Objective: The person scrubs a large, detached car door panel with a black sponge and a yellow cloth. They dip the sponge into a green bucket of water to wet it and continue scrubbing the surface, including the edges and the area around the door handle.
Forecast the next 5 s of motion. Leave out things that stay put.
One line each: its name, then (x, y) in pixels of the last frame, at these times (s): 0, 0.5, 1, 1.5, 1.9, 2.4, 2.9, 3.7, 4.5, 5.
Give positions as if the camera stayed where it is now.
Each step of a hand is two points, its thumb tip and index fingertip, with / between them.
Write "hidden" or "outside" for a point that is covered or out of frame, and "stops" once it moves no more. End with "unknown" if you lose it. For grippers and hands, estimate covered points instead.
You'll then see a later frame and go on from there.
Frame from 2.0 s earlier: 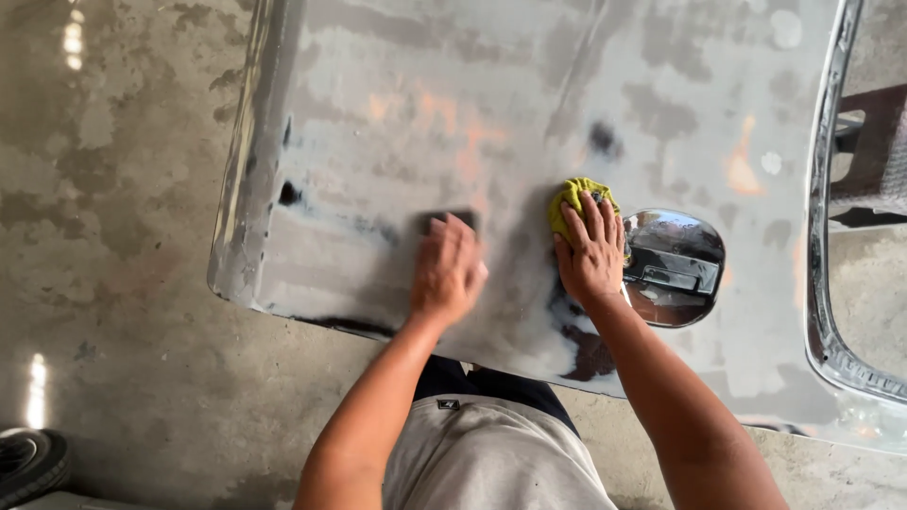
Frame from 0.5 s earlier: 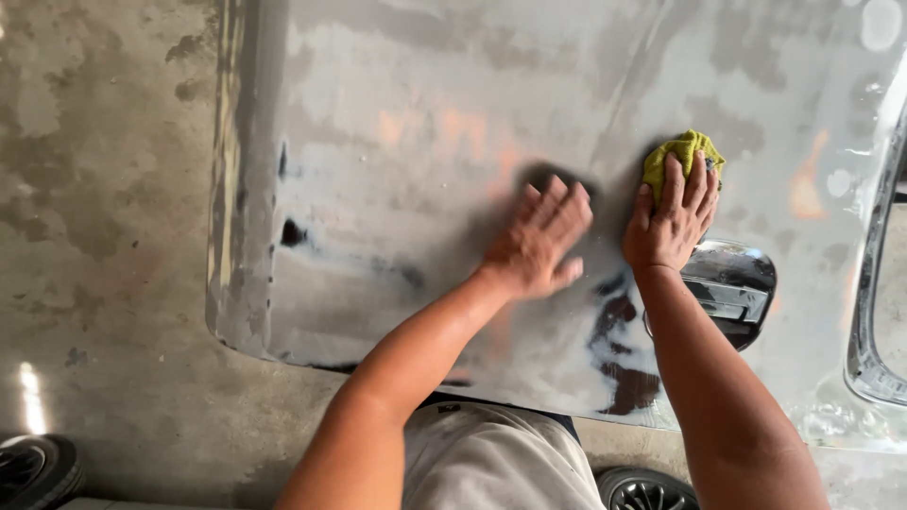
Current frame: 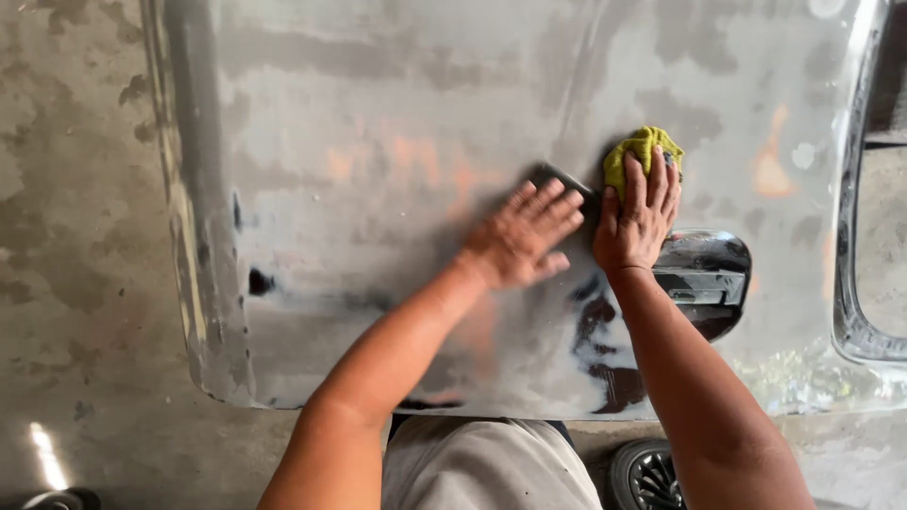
black sanding sponge: (558, 191) (482, 146) (469, 209) (579, 129) (654, 117) (607, 95) (624, 132) (673, 165) (763, 124) (758, 152)
yellow cloth: (642, 162) (648, 165) (639, 160) (834, 139) (835, 139) (831, 142) (835, 136) (838, 138) (829, 132) (826, 131)
left hand: (566, 263)/(577, 211) (514, 202)/(509, 151) (529, 242)/(498, 201) (634, 171)/(600, 128) (687, 168)/(674, 113) (693, 130)/(657, 84) (687, 172)/(645, 126) (685, 182)/(646, 129) (797, 178)/(780, 110) (765, 199)/(763, 133)
right hand: (610, 190)/(627, 155) (613, 194)/(633, 158) (641, 205)/(634, 163) (789, 165)/(823, 129) (794, 165)/(821, 129) (796, 164)/(822, 130) (791, 164)/(818, 128) (793, 162)/(828, 125) (777, 166)/(810, 127) (779, 173)/(816, 126)

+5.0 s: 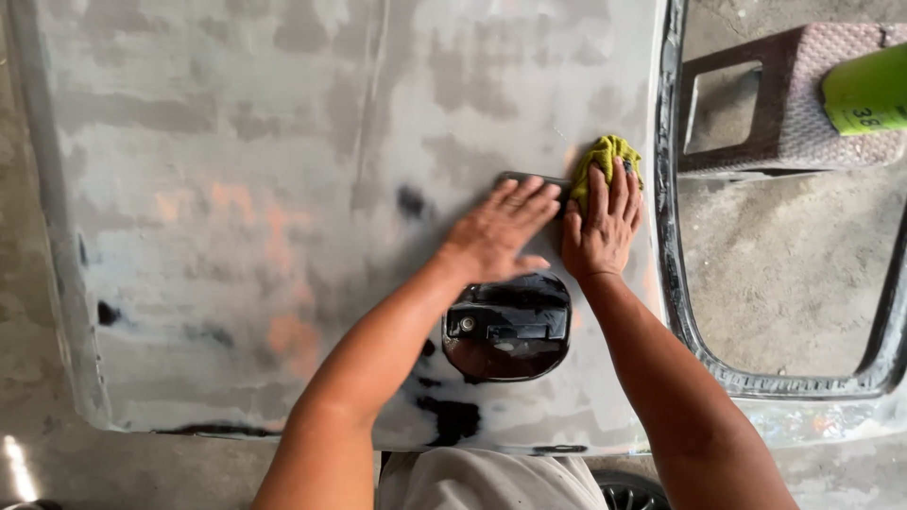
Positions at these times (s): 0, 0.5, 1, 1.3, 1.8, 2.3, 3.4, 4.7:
black sanding sponge: (531, 193) (352, 222) (362, 262) (507, 226) (626, 358) (666, 370) (687, 300) (684, 274)
yellow cloth: (607, 171) (606, 167) (606, 250) (627, 344) (640, 253) (639, 268) (611, 245) (623, 209)
left hand: (541, 238)/(537, 174) (404, 250)/(364, 214) (421, 283)/(372, 252) (550, 273)/(523, 221) (636, 423)/(653, 371) (662, 302)/(636, 263) (647, 268)/(630, 225) (652, 237)/(641, 192)
right hand: (573, 211)/(598, 167) (562, 191)/(587, 152) (580, 281)/(594, 249) (600, 369)/(612, 343) (618, 287)/(632, 252) (665, 388)/(653, 366) (672, 322)/(703, 290) (691, 276)/(697, 270)

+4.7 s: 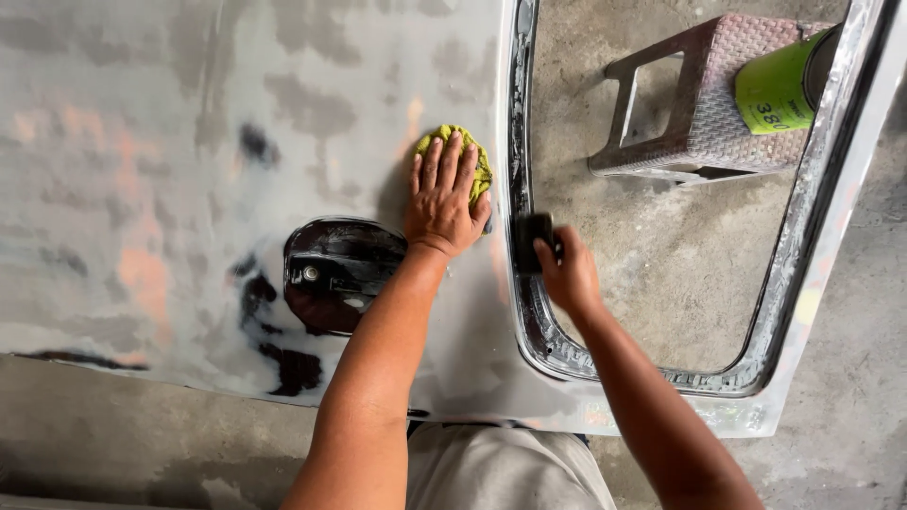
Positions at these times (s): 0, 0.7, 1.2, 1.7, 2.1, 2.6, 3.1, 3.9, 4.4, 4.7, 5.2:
black sanding sponge: (534, 242) (542, 224) (545, 207) (535, 185) (541, 156) (535, 109) (528, 129) (535, 251) (535, 263) (543, 333) (540, 334)
yellow cloth: (453, 162) (453, 158) (452, 162) (452, 160) (453, 161) (452, 160) (451, 163) (482, 283) (457, 282) stops
left hand: (485, 195)/(471, 145) (485, 193)/(471, 142) (485, 195)/(471, 144) (484, 190)/(468, 141) (485, 193)/(471, 142) (484, 193)/(471, 141) (484, 195)/(470, 145) (516, 317)/(515, 273) (486, 314)/(478, 271) (487, 312)/(476, 271) (489, 303)/(470, 263)
right hand: (538, 243)/(550, 239) (539, 230)/(551, 225) (537, 209)/(550, 208) (524, 188)/(547, 185) (526, 161)/(550, 162) (523, 113)/(550, 111) (519, 137)/(545, 137) (528, 256)/(551, 250) (530, 268)/(552, 265) (539, 332)/(561, 327) (539, 339)/(556, 329)

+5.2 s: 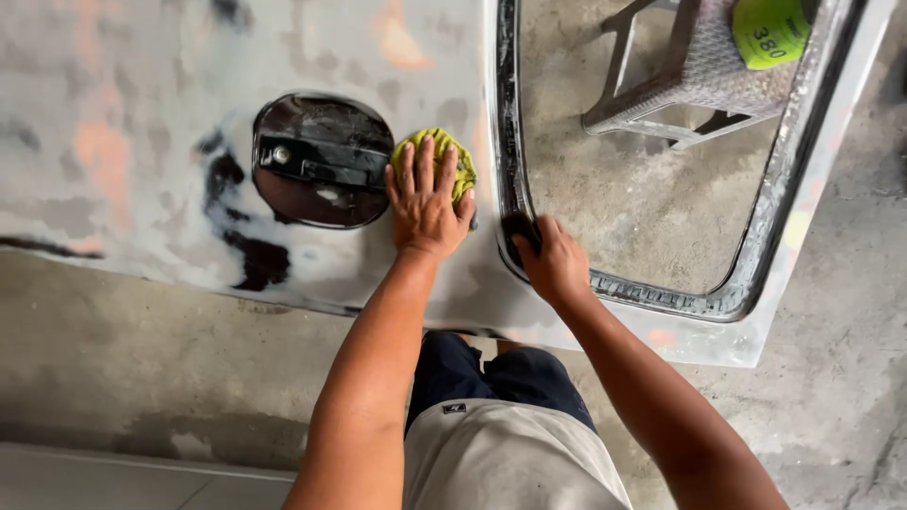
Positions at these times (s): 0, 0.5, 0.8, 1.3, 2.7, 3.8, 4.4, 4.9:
black sanding sponge: (520, 234) (529, 232) (520, 209) (534, 227) (513, 150) (529, 52) (529, 14) (532, 41)
yellow cloth: (434, 166) (438, 170) (435, 167) (438, 163) (434, 118) (432, 41) (431, 42) (435, 5)
left hand: (467, 191)/(448, 143) (470, 194)/(452, 148) (470, 193)/(452, 147) (470, 193)/(454, 147) (469, 152)/(455, 98) (464, 80)/(451, 22) (464, 79)/(451, 21) (470, 49)/outside
right hand: (518, 239)/(537, 230) (524, 237)/(541, 229) (517, 216)/(535, 210) (538, 234)/(546, 222) (506, 152)/(527, 152) (520, 59)/(543, 61) (519, 15)/(546, 14) (522, 41)/(548, 44)

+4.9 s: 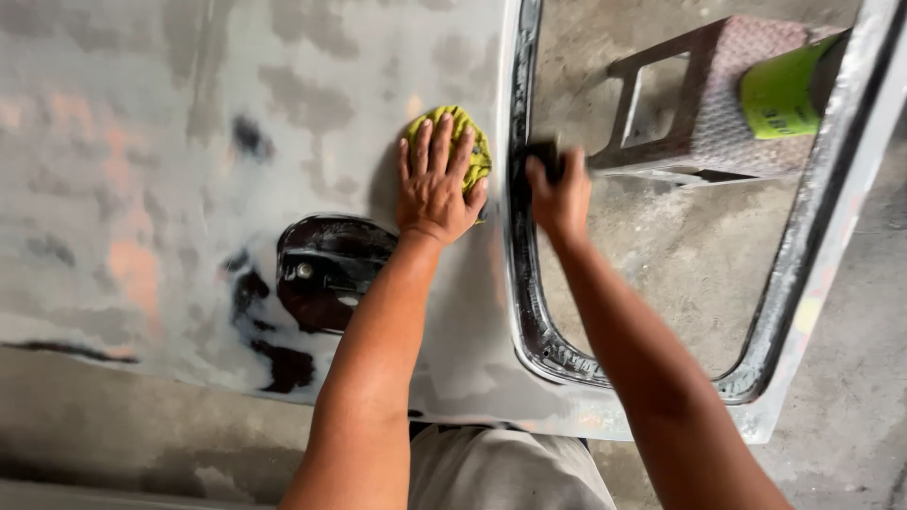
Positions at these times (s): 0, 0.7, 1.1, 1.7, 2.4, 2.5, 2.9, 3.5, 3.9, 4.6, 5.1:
black sanding sponge: (541, 162) (531, 152) (534, 179) (536, 220) (529, 216) (533, 150) (546, 257) (541, 230) (536, 141) (535, 213) (524, 244)
yellow cloth: (448, 146) (445, 148) (444, 149) (444, 149) (442, 149) (446, 145) (446, 146) (447, 146) (446, 147) (444, 151) (451, 233)
left hand: (482, 182)/(469, 127) (478, 184)/(465, 131) (477, 183)/(463, 128) (477, 182)/(464, 128) (480, 186)/(466, 128) (480, 185)/(466, 129) (481, 183)/(466, 130) (480, 184)/(466, 130) (477, 184)/(464, 128) (478, 183)/(464, 129) (481, 264)/(471, 216)
right hand: (532, 162)/(557, 163) (522, 152)/(542, 152) (525, 176)/(544, 180) (524, 213)/(541, 212) (519, 214)/(540, 215) (520, 148)/(540, 154) (533, 255)/(546, 255) (529, 232)/(546, 232) (528, 143)/(553, 146) (528, 214)/(551, 214) (518, 241)/(539, 241)

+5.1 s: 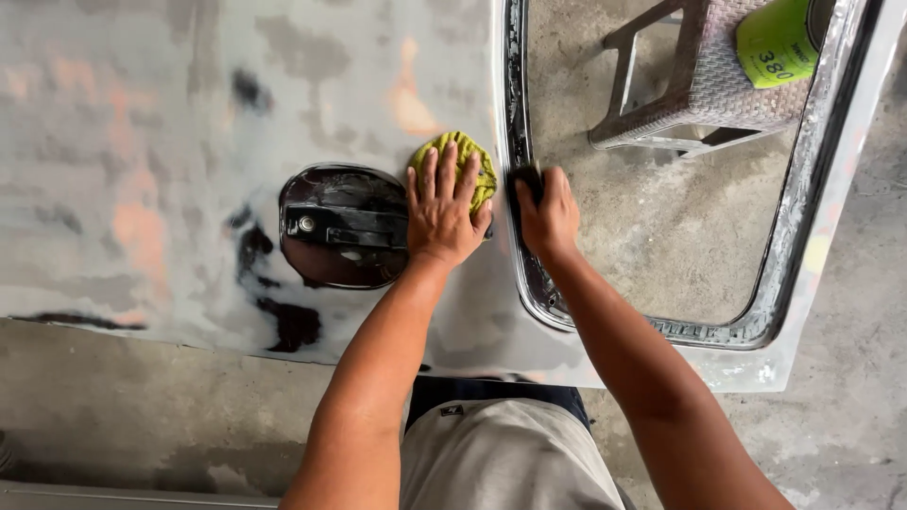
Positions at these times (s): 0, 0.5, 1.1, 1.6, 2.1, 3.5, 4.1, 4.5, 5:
black sanding sponge: (527, 184) (533, 236) (563, 283) (571, 293) (558, 291) (604, 314) (533, 236) (528, 204) (518, 111)
yellow cloth: (453, 171) (451, 184) (454, 186) (458, 242) (475, 274) (499, 312) (448, 244) (450, 178) (455, 62)
left hand: (485, 203)/(472, 152) (484, 216)/(471, 169) (485, 220)/(471, 171) (492, 266)/(476, 223) (508, 292)/(488, 253) (535, 334)/(518, 291) (478, 277)/(471, 229) (482, 215)/(474, 162) (489, 106)/(477, 42)
right hand: (521, 181)/(542, 181) (527, 231)/(547, 230) (555, 283)/(578, 284) (562, 294)/(581, 286) (549, 288)/(567, 273) (597, 323)/(610, 310) (525, 243)/(546, 235) (521, 205)/(544, 198) (510, 117)/(532, 108)

